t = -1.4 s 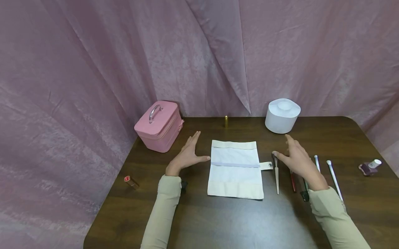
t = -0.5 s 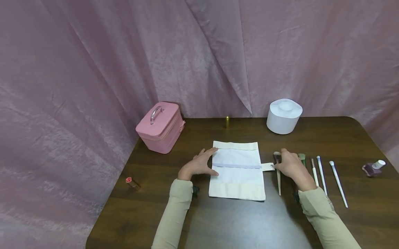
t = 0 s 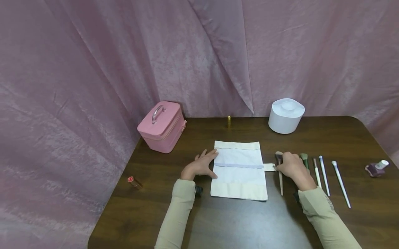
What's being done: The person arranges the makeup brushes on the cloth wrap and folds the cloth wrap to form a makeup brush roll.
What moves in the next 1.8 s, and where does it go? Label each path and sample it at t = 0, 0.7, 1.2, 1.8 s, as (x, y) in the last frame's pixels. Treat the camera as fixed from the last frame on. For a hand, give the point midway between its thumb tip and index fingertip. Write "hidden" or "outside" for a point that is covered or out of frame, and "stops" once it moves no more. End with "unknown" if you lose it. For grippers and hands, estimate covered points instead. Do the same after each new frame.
beige-handled makeup brush: (281, 174) (285, 167) (279, 154) (263, 140)
right hand: (276, 167) (280, 161) (275, 143) (263, 132)

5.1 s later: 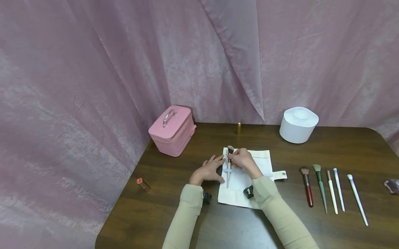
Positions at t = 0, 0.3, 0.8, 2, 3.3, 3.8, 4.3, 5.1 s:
beige-handled makeup brush: (229, 167) (229, 168) (229, 170) (229, 175) stops
right hand: (228, 157) (227, 160) (229, 163) (230, 167) (255, 157) (275, 163) (292, 168) (303, 175)

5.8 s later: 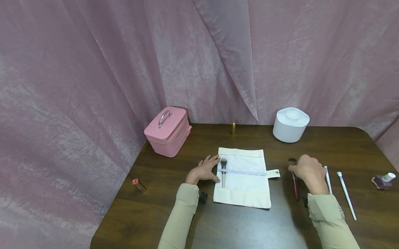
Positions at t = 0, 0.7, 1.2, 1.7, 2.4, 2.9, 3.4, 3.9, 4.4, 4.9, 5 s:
red-handled makeup brush: (295, 179) (279, 169) (268, 161) (259, 155) (245, 152) (241, 153) (239, 155) (238, 159) (236, 165) stops
right hand: (291, 170) (276, 162) (267, 156) (258, 151) (244, 149) (240, 149) (238, 152) (236, 156) (234, 161) stops

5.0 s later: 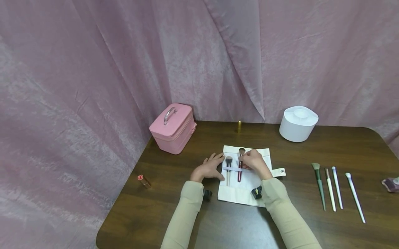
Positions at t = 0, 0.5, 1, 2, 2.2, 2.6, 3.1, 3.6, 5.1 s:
red-handled makeup brush: (241, 165) (239, 169) (239, 171) stops
right hand: (238, 160) (239, 162) (239, 164) (238, 167) (242, 165) (250, 157) (270, 150) (293, 155) (314, 174)

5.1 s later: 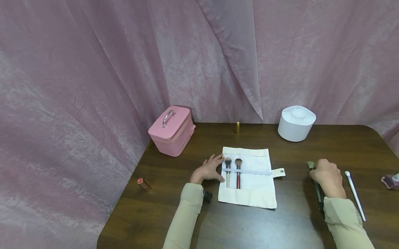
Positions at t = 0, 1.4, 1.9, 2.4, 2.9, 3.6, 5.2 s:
green makeup brush: (317, 186) (295, 158) (278, 148) (265, 149) (262, 151) (259, 153) (248, 170)
right hand: (313, 173) (295, 147) (279, 140) (267, 143) (264, 145) (260, 148) (246, 162)

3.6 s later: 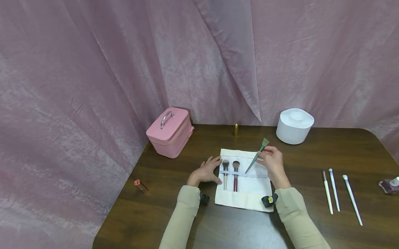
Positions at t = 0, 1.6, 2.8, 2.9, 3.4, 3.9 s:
green makeup brush: (257, 156) (246, 172) (246, 177) stops
right hand: (258, 150) (244, 164) (245, 172) (245, 172) (247, 168) (259, 155)

